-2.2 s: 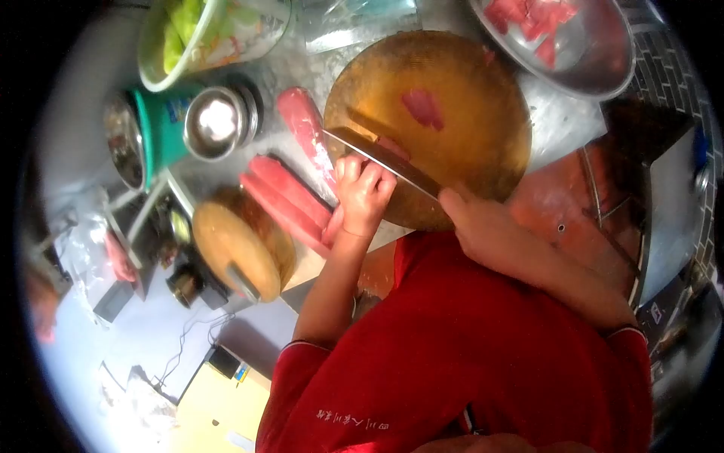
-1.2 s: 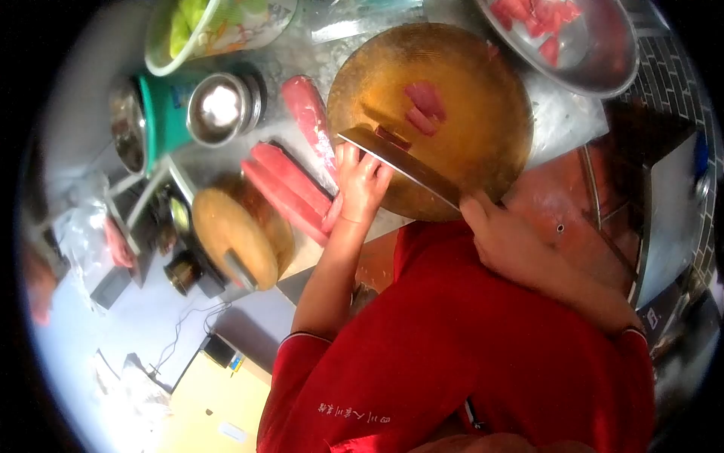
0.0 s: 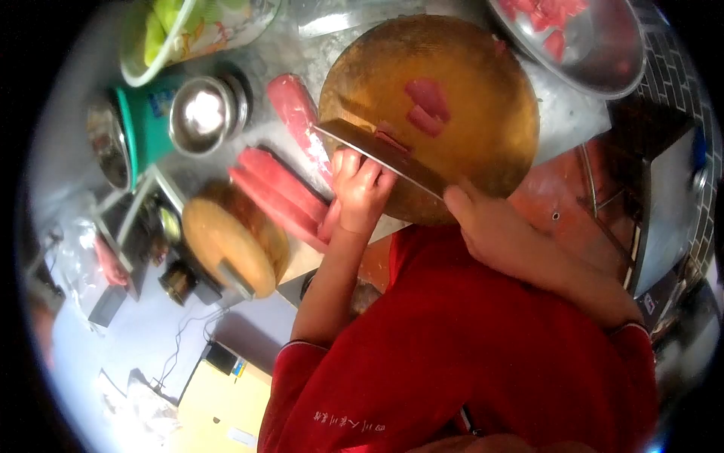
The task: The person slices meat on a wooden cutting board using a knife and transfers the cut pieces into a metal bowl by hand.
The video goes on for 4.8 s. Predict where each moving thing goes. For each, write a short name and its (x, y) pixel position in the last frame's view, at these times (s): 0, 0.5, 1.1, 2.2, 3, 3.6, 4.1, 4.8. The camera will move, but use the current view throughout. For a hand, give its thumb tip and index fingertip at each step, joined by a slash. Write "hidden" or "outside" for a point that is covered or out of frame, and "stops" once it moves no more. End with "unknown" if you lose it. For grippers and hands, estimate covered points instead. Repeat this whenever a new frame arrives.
steel cleaver: (387, 157) (396, 154) (413, 180) (409, 161) (377, 152) (443, 122) (456, 150) (451, 170)
long strip of raw meat: (338, 207) (338, 213) (339, 211) (337, 214) (339, 209) (347, 205) (376, 210) (374, 206)
bunch of raw meat slices: (427, 105) (427, 105) (427, 105) (427, 105) (427, 105) (430, 98) (451, 89) (451, 89)
left hand: (385, 164)/(385, 150) (382, 164)/(380, 157) (386, 169)/(385, 153) (383, 172)/(381, 160) (384, 165)/(383, 157) (391, 185)/(381, 159) (425, 172)/(422, 145) (423, 160)/(423, 145)
right hand: (464, 217)/(455, 203) (473, 212)/(463, 199) (495, 245)/(485, 228) (489, 224)/(478, 208) (456, 209)/(446, 192) (500, 197)/(493, 178) (512, 207)/(509, 193) (513, 231)/(511, 209)

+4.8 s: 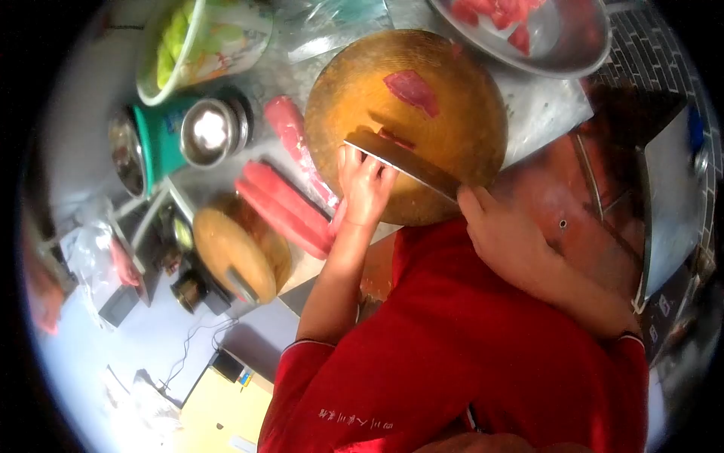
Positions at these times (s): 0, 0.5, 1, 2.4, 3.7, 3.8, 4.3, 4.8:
steel cleaver: (407, 163) (375, 141) (375, 137) (401, 160) (375, 145) (405, 165) (388, 148) (438, 80)
long strip of raw meat: (347, 204) (341, 201) (338, 202) (341, 200) hidden hidden (337, 206) (376, 184)
bunch of raw meat slices: (412, 92) (412, 92) (412, 92) (412, 92) (412, 92) (412, 92) (412, 92) (433, 70)
left hand: (391, 160)/(388, 147) (388, 156)/(384, 142) (389, 160)/(387, 145) (384, 158)/(384, 151) (383, 162)/(383, 149) (384, 158)/(383, 147) (386, 158)/(384, 149) (370, 146)/(369, 140)
right hand: (475, 218)/(470, 195) (447, 187)/(444, 177) (442, 176)/(439, 167) (463, 202)/(460, 190) (447, 190)/(442, 180) (471, 209)/(467, 198) (447, 184)/(446, 174) (487, 139)/(485, 114)

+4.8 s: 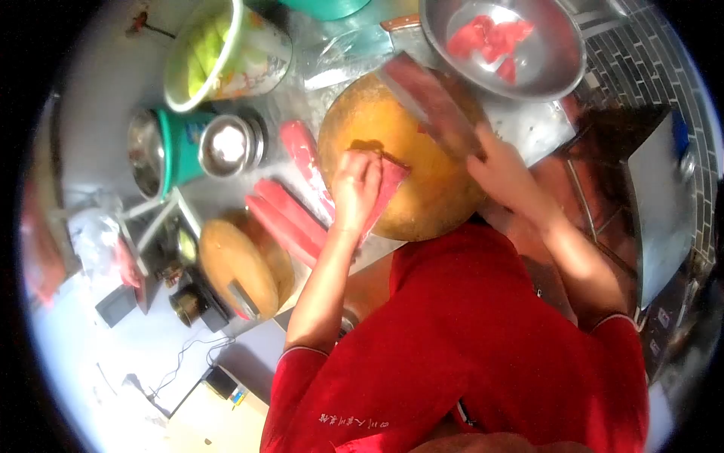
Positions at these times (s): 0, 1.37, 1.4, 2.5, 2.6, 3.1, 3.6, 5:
steel cleaver: (433, 108) (600, 144) (603, 150) (392, 166) (402, 170) (411, 173) (400, 168) (390, 169)
long strip of raw meat: (380, 196) hidden hidden (351, 221) (349, 222) (348, 221) (344, 223) (342, 229)
bunch of raw meat slices: (430, 100) (533, 47) (533, 47) hidden hidden hidden hidden hidden
left hand: (376, 163)/(376, 158) (509, 18)/(501, 8) (504, 12)/(496, 3) (392, 183)/(388, 169) (393, 182)/(388, 171) (391, 181)/(385, 171) (389, 183)/(381, 175) (381, 185)/(376, 176)
right hand: (474, 155)/(472, 135) (581, 203)/(587, 193) (586, 206)/(592, 197) (449, 212)/(446, 200) (457, 218)/(454, 206) (460, 215)/(457, 205) (447, 212)/(445, 194) (446, 209)/(440, 195)

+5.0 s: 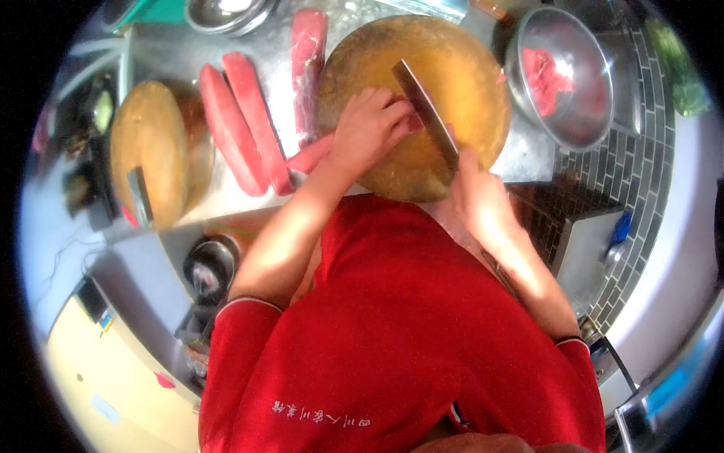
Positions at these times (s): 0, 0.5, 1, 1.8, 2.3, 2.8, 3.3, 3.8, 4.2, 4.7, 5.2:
steel cleaver: (428, 113) (402, 76) (444, 117) (413, 97) (435, 131) (418, 104) (403, 80) (421, 109) (421, 112) (395, 74) (426, 113)
right hand: (463, 182)/(466, 166) (434, 137)/(438, 117) (469, 181)/(474, 162) (445, 164)/(446, 147) (470, 200)/(473, 180) (454, 172)/(456, 155) (433, 135)/(437, 115) (453, 178)/(456, 154) (454, 179)/(458, 156) (428, 133)/(429, 106) (458, 175)/(463, 152)

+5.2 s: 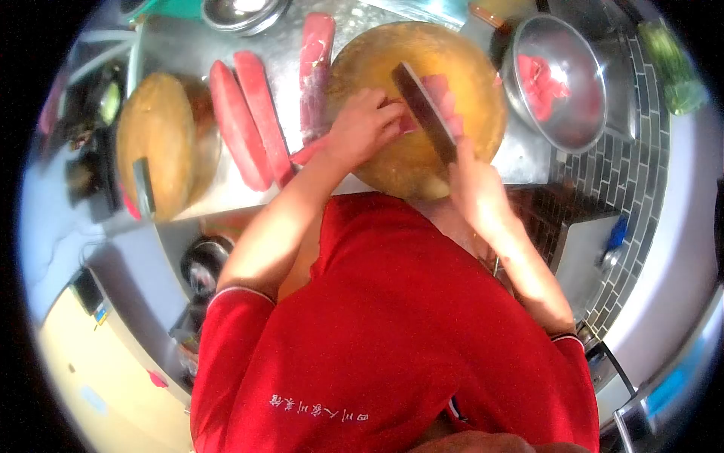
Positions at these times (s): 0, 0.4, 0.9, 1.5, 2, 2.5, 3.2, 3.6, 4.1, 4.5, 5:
steel cleaver: (425, 110) (426, 125) (423, 118) (417, 114) (398, 84) (394, 79) (498, 180) (475, 135) (582, 152) (588, 202) (450, 129)
long strip of raw meat: (328, 143) (328, 144) (328, 144) (326, 145) (326, 145) (326, 144) (352, 135) (352, 135) (352, 135) (347, 136) (341, 139)
bunch of raw meat slices: (443, 104) (443, 104) (443, 104) (443, 104) (443, 104) (443, 104) (464, 129) (471, 121) (581, 124) (580, 123) hidden
left hand: (397, 124)/(403, 112) (396, 123)/(395, 112) (397, 123)/(396, 112) (395, 121)/(392, 112) (395, 121)/(394, 111) (397, 118)/(394, 110) (462, 89)/(458, 73) (479, 120)/(471, 92) (587, 114)/(585, 84) (571, 47)/(569, 38) (397, 143)/(397, 135)
right hand: (455, 169)/(460, 147) (455, 183)/(459, 164) (455, 184)/(460, 156) (455, 179)/(455, 154) (430, 140)/(434, 123) (422, 127)/(424, 110) (494, 216)/(501, 198) (457, 172)/(464, 151) (559, 191)/(569, 174) (565, 232)/(574, 223) (465, 182)/(472, 167)

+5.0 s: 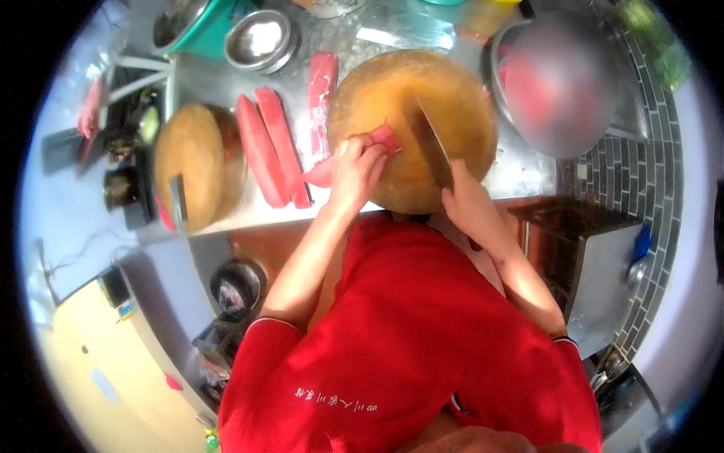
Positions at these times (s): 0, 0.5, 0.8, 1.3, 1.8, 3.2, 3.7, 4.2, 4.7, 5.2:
steel cleaver: (430, 140) (399, 131) (403, 141) (381, 105) (385, 114) (371, 108) (393, 138) (374, 114) (371, 110) (387, 133)
long strip of raw meat: (345, 161) (339, 166) (339, 169) (338, 169) (337, 171) (334, 170) stops
left hand: (384, 157)/(383, 151) (383, 148)/(382, 133) (384, 150)/(381, 135) (382, 146)/(380, 133) (381, 146)/(378, 138) (378, 146)/(375, 140) (376, 144)/(374, 138) stops
right hand: (449, 189)/(455, 174) (430, 179)/(433, 169) (435, 198)/(438, 185) (407, 153)/(408, 137) (410, 168)/(410, 150) (400, 155)/(401, 136) (431, 200)/(428, 177) (406, 167)/(405, 147) (396, 152)/(399, 133) (414, 181)/(415, 163)

